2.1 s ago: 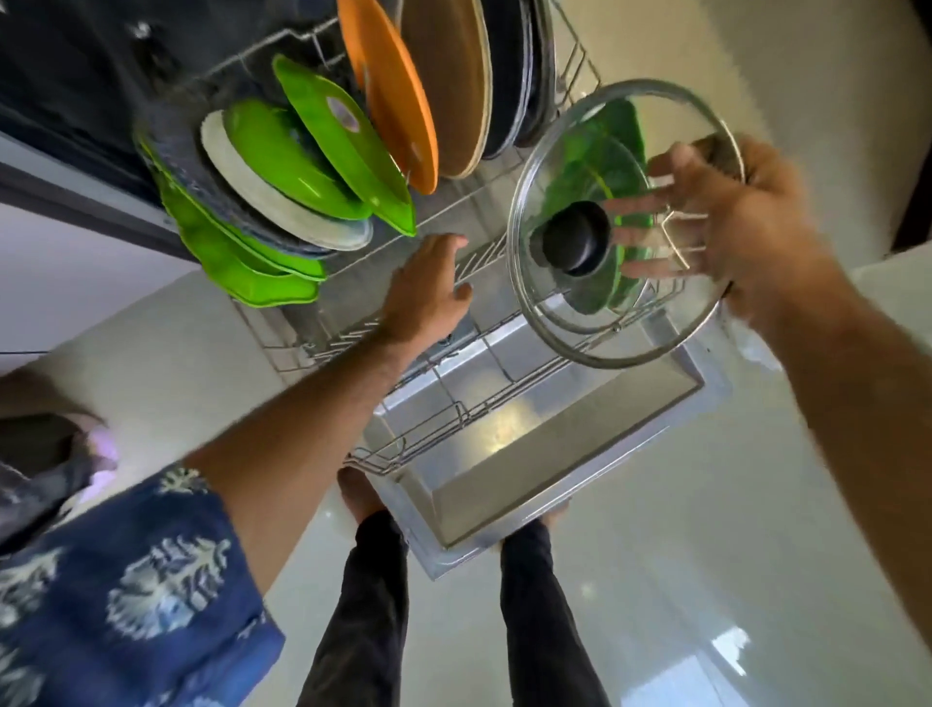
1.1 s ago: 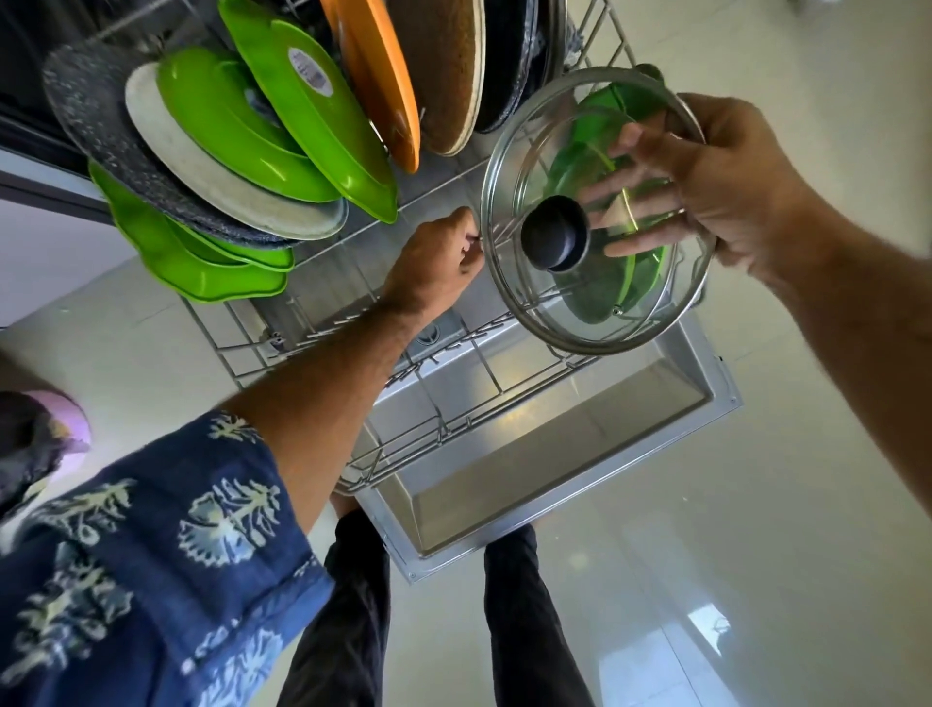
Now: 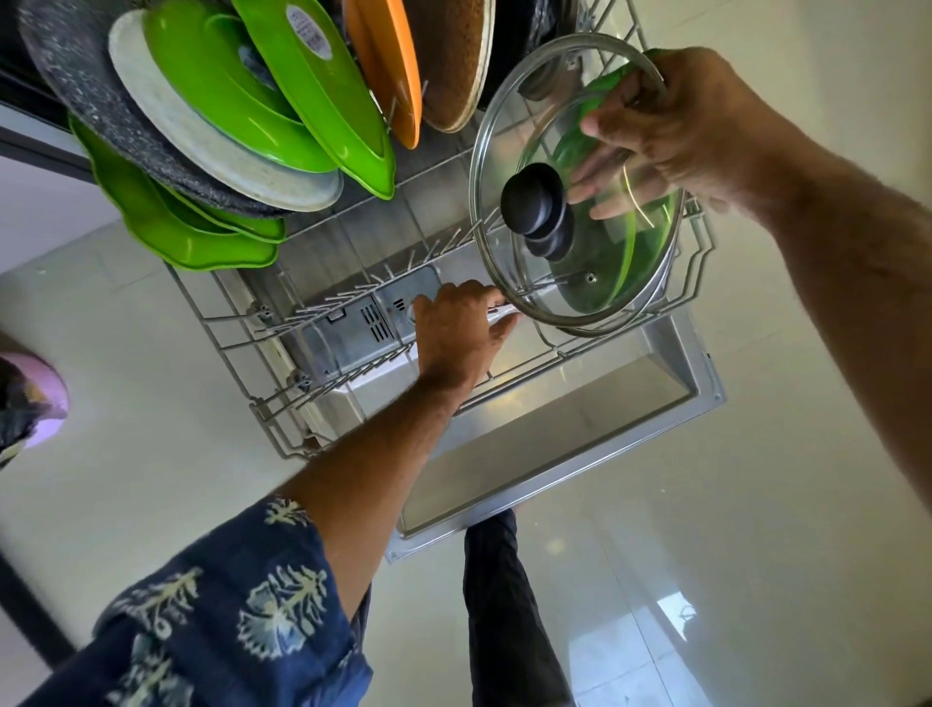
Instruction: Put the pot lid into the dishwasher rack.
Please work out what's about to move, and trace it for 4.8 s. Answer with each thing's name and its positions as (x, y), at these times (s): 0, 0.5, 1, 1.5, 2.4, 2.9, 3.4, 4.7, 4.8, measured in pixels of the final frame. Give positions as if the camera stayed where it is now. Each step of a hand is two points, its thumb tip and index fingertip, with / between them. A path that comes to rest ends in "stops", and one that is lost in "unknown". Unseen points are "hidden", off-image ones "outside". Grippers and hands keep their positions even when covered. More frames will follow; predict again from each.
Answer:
large glass pot lid: (575, 181) (562, 178) (540, 230) (544, 237) (539, 248) stops
left hand: (513, 306)/(495, 292) (512, 307)/(502, 296) (492, 312)/(474, 289) (494, 325)/(480, 256) unknown
right hand: (588, 127)/(590, 145) (565, 125)/(565, 132) (560, 200)/(580, 157) (565, 216)/(611, 150) unknown

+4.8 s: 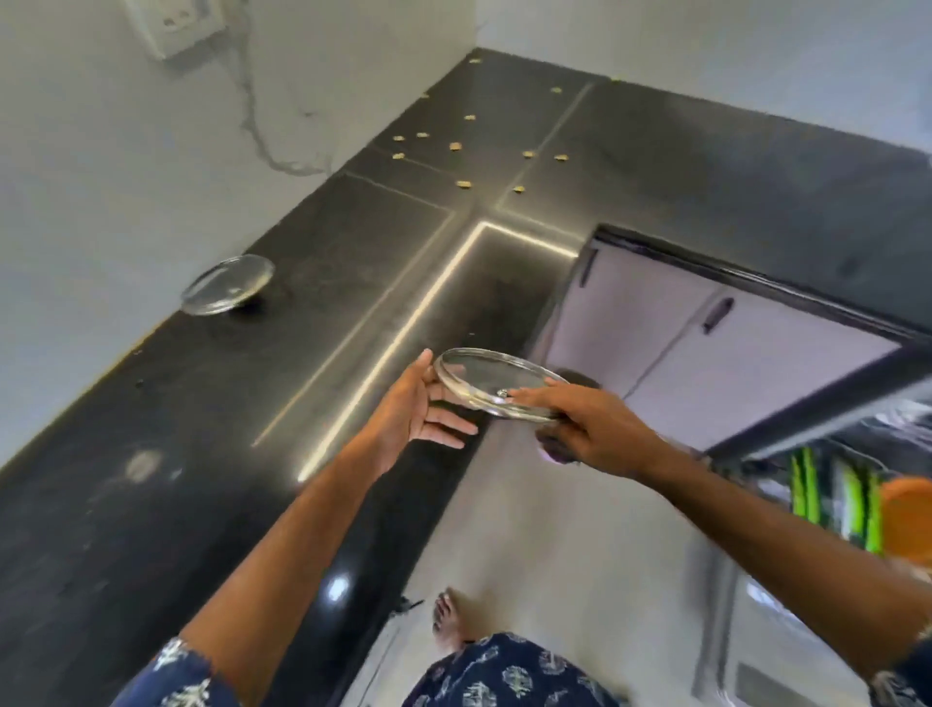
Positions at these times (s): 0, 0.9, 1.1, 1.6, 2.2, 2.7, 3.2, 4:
medium glass pot lid: (502, 383) outside outside outside outside outside outside outside
left hand: (430, 355)/(469, 380) outside outside (882, 614)/(876, 584) (878, 638)/(872, 581) (879, 635)/(871, 583) (879, 641)/(867, 608) (874, 641)/(870, 630)
right hand: (539, 417)/(514, 396) outside outside outside outside outside outside outside

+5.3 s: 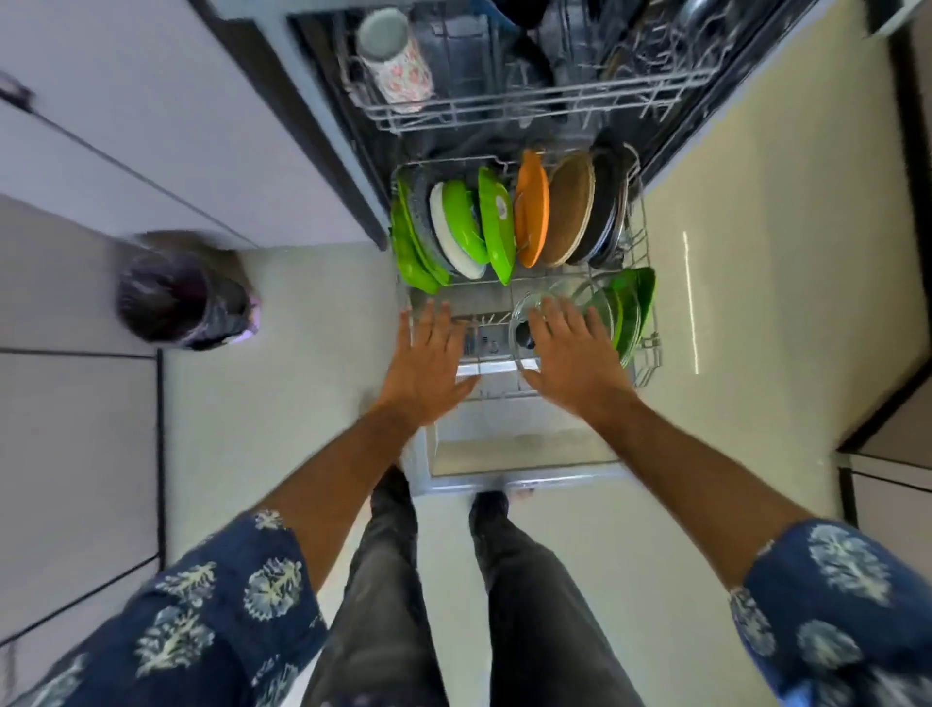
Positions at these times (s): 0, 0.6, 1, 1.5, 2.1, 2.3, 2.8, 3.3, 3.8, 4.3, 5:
small glass pot lid: hidden outside outside outside outside outside outside outside (337, 597) (509, 363) (516, 326)
left hand: (475, 372)/(454, 319) outside outside outside outside outside outside outside (236, 523)/(271, 488) (420, 377)/(430, 346) (447, 368)/(440, 327)
right hand: (522, 370)/(538, 304) outside outside outside outside outside outside outside (377, 576)/(380, 573) (521, 366)/(525, 354) (533, 323)/(530, 317)

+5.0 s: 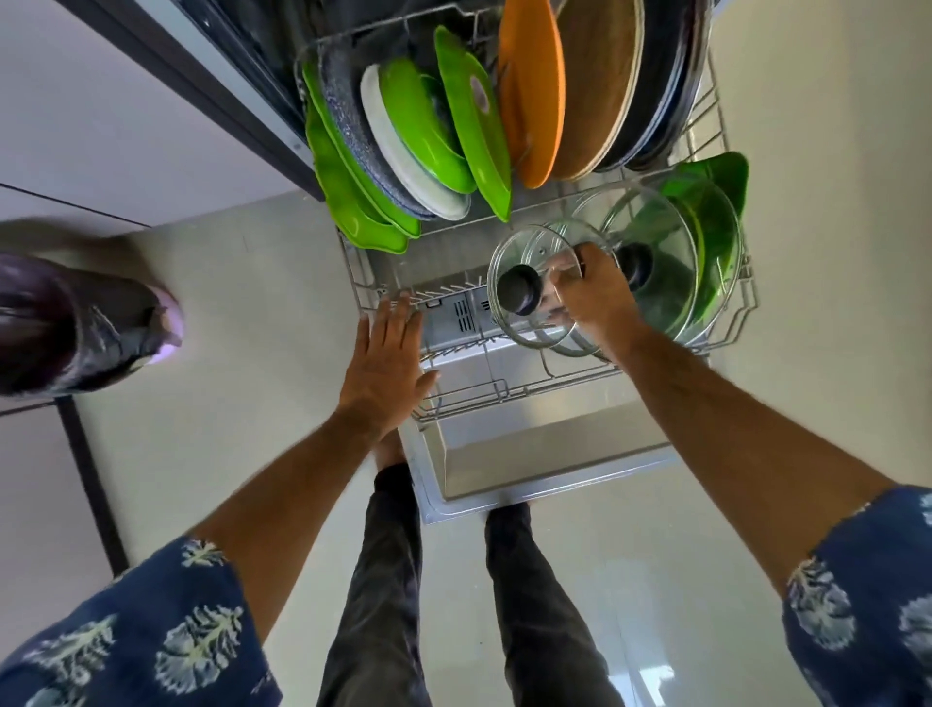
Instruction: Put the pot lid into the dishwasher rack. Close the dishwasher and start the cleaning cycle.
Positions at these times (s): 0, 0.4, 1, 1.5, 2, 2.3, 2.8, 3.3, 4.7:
small glass pot lid: (534, 287) (549, 293) (515, 298) (521, 301) (525, 301) (525, 301) (525, 301) (525, 301) hidden
wire dishwasher rack with plates: (532, 216) (532, 216) (532, 216) (532, 216) (532, 216) (530, 223) (510, 103) outside hidden
silver dishwasher door: (532, 372) (532, 372) (532, 372) (532, 372) (532, 372) (532, 372) (532, 372) (532, 372) (538, 309)
left hand: (439, 368)/(416, 307) (433, 368)/(415, 307) (425, 372)/(413, 310) (434, 384)/(418, 320) (506, 422)/(497, 422) (507, 382)/(500, 378) (473, 268)/(477, 270) (420, 153)/(435, 146) (558, 498)/(589, 460)
right hand: (563, 277)/(555, 267) (573, 283)/(563, 267) (528, 304)/(528, 280) (550, 318)/(556, 286) (608, 393)/(606, 392) (596, 359)/(592, 359) (565, 243)/(561, 251) (533, 56)/(532, 91) (643, 485)/(602, 478)

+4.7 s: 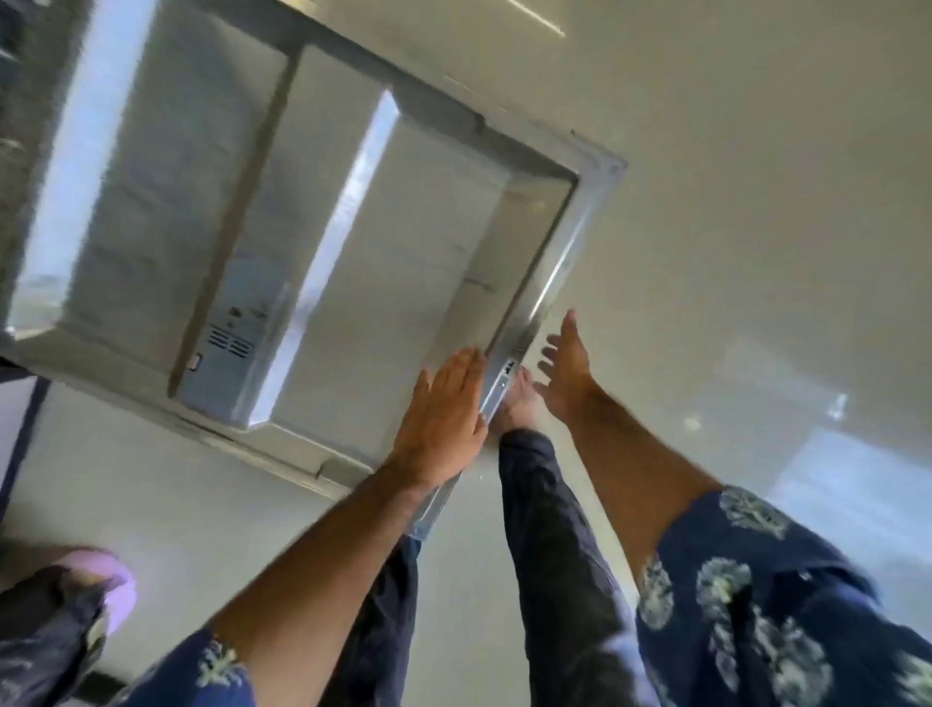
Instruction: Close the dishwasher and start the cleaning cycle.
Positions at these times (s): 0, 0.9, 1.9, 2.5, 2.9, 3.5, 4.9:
silver dishwasher door: (313, 255) (251, 212) outside outside outside stops
left hand: (488, 411)/(480, 347) (378, 545)/(124, 351) unknown
right hand: (565, 311)/(535, 339) (444, 338)/(434, 374) unknown

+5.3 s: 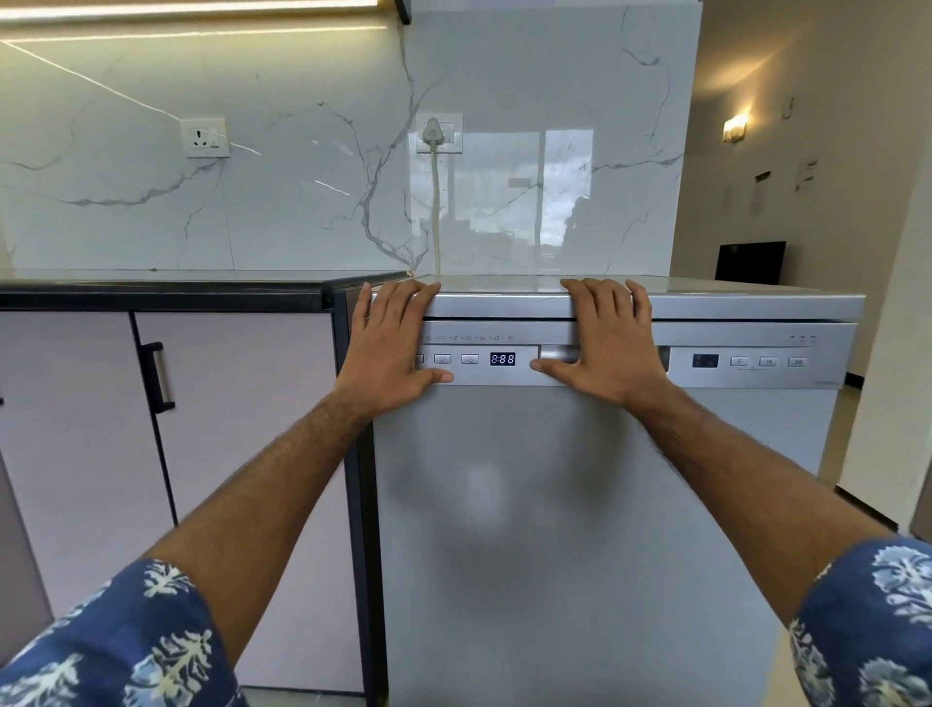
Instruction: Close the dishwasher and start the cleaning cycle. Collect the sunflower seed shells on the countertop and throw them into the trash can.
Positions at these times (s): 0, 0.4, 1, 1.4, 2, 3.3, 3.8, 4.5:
left hand: (453, 372)/(431, 285) (455, 373)/(429, 285) (440, 389)/(418, 286) (439, 391)/(417, 286) (447, 385)/(416, 290) (432, 362)/(414, 277) outside outside
right hand: (535, 356)/(571, 283) (536, 357)/(570, 284) (536, 360)/(567, 278) (535, 361)/(569, 277) (534, 364)/(575, 275) (563, 358)/(580, 282) (477, 41)/(493, 23) outside

